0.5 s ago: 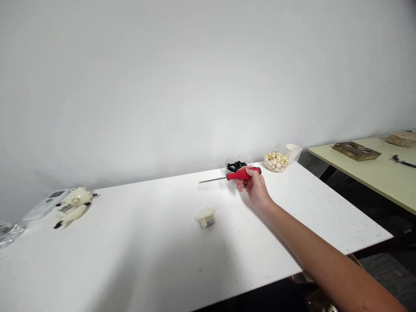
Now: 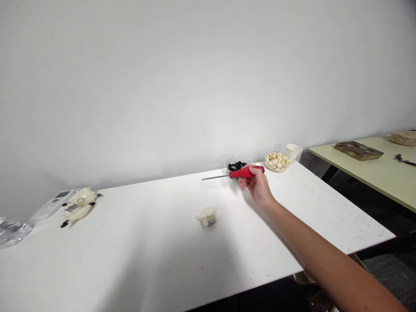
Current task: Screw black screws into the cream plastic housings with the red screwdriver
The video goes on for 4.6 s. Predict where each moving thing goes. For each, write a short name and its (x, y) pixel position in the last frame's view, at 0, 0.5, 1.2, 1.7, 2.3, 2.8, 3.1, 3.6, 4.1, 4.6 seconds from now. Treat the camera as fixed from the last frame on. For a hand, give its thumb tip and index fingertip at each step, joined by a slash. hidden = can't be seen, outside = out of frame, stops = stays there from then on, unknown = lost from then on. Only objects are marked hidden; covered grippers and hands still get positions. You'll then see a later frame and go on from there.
red screwdriver: (234, 174) (234, 175) (229, 180) (230, 180) (227, 180) (223, 182) (223, 182) (220, 184) stops
black screw: hidden hidden (195, 189) (196, 189) (195, 190) (190, 186) (191, 186) (188, 186) stops
right hand: (250, 169)/(244, 171) (250, 169)/(244, 170) (245, 173)/(239, 175) (244, 173)/(238, 175) (239, 173)/(234, 176) (234, 181)/(234, 177) (234, 181)/(233, 178) (231, 183)/(230, 183) (235, 182)/(239, 183) (234, 179)/(237, 188)

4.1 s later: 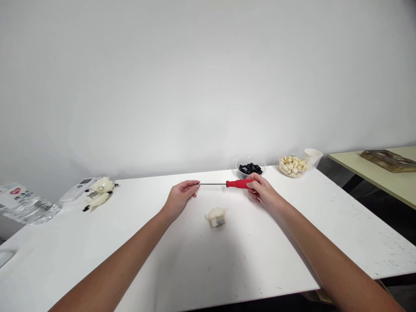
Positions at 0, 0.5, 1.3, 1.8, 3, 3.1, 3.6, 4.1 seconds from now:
right hand: (246, 184)/(250, 185) (245, 180)/(248, 189) (245, 180)/(250, 193) (243, 181)/(249, 192) (244, 180)/(249, 189) (244, 180)/(251, 190) (246, 178)/(248, 186) (246, 177)/(255, 193)

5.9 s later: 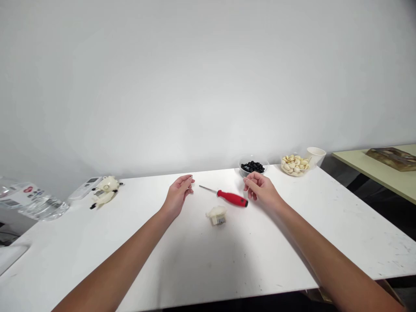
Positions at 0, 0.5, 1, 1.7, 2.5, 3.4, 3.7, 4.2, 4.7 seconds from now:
cream plastic housing: (216, 216) (216, 216) (217, 214) (219, 215) (217, 210) (217, 213) (215, 213) (223, 216) (226, 220)
black screw: (208, 188) (223, 195) (236, 192) (229, 193) (225, 199) (223, 200) (224, 200) (221, 204) (219, 210)
left hand: (192, 179)/(193, 177) (222, 195)/(226, 197) (224, 215)/(221, 208) (215, 222)/(219, 206) (215, 219)/(214, 195) (215, 211)/(220, 209) (213, 208)/(214, 209) (216, 218)/(221, 209) (219, 220)/(217, 215)
right hand: (243, 178)/(247, 184) (226, 203)/(222, 194) (234, 193)/(238, 192) (231, 196)/(226, 191) (228, 200)/(224, 199) (226, 204)/(223, 200) (227, 203)/(224, 199) (228, 207)/(220, 204) (224, 214)/(219, 209)

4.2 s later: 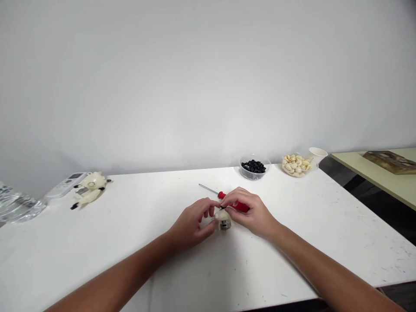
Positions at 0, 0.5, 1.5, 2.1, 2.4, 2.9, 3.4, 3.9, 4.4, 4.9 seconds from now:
red screwdriver: (223, 197) (223, 197) (223, 197) (223, 197) (223, 197) (223, 197) (223, 197) (223, 199) (231, 176) (233, 183)
cream plastic housing: (223, 219) (226, 224) (216, 222) (214, 218) (214, 218) (217, 221) (214, 224) (208, 208) (199, 194) (198, 194)
black screw: (222, 207) (220, 213) (221, 213) (222, 210) (222, 209) (220, 211) (219, 209) (207, 195) (194, 183) (194, 183)
left hand: (216, 222)/(221, 211) (219, 223)/(216, 218) (216, 220)/(221, 219) (219, 217)/(214, 215) (218, 216)/(214, 216) (216, 212)/(215, 221) (217, 212)/(217, 212) (207, 197)/(207, 198) (194, 184)/(196, 186) (194, 185)/(196, 189)
right hand: (230, 210)/(222, 208) (225, 217)/(220, 212) (229, 215)/(220, 210) (230, 212)/(219, 207) (231, 211)/(220, 207) (229, 210)/(218, 206) (226, 210)/(217, 204) (229, 210)/(233, 194) (243, 184)/(241, 177) (246, 188)/(245, 181)

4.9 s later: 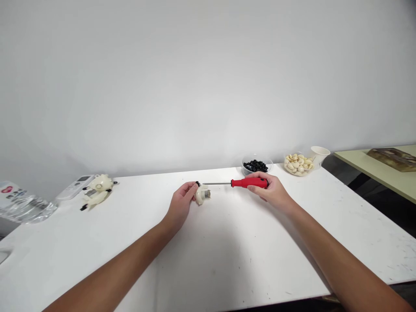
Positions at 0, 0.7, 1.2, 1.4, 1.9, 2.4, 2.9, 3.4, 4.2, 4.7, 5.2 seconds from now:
left hand: (198, 185)/(200, 189) (198, 186)/(200, 189) (197, 186)/(199, 189) (197, 186)/(200, 188) (198, 186)/(200, 189) (198, 185)/(199, 187) (197, 185)/(199, 186) (198, 185)/(199, 187) (197, 185)/(199, 187) (203, 189)/(203, 189) (206, 195)/(203, 194)
right hand: (249, 187)/(247, 180) (248, 188)/(246, 182) (248, 188)/(246, 181) (248, 188)/(247, 182) (248, 186)/(248, 181) (251, 179)/(253, 186) (251, 177)/(258, 189) (253, 176)/(257, 185) (250, 178)/(258, 190) (252, 180)/(250, 180) (246, 185)/(244, 184)

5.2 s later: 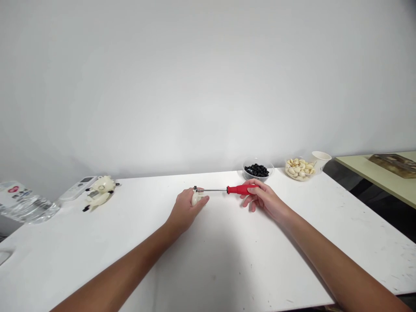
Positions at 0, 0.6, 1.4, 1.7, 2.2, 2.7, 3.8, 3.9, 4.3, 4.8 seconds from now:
right hand: (247, 189)/(245, 187) (248, 191)/(248, 188) (250, 188)/(251, 189) (250, 182)/(256, 195) (248, 184)/(258, 197) (247, 187)/(254, 195) (246, 188)/(248, 192) (247, 187)/(250, 192) (249, 182)/(259, 198) (249, 182)/(256, 200)

